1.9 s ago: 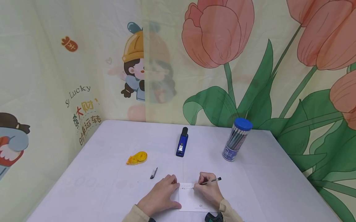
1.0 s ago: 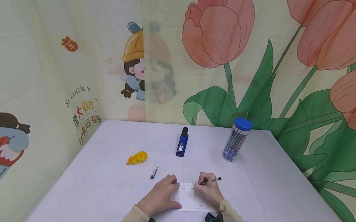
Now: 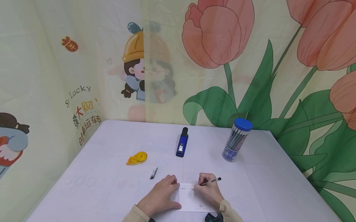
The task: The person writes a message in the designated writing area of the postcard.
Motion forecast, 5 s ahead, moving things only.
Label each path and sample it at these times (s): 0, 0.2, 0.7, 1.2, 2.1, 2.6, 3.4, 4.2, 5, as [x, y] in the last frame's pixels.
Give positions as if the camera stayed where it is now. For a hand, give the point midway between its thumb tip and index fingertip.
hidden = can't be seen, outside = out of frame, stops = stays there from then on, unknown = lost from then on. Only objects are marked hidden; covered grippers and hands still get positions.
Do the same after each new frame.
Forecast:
clear pen with black end: [207, 183] [208, 183] [207, 183] [207, 183] [209, 182] [211, 182] [215, 180] stops
clear pen cap with black clip: [154, 173] [154, 173] [154, 173] [154, 173] [154, 173] [154, 173] hidden [155, 172] [164, 174]
left hand: [180, 198] [180, 199] [180, 198] [180, 199] [180, 198] [180, 198] [163, 175] [153, 176] [161, 178]
right hand: [198, 188] [198, 187] [197, 188] [198, 187] [199, 186] [199, 184] [201, 181] stops

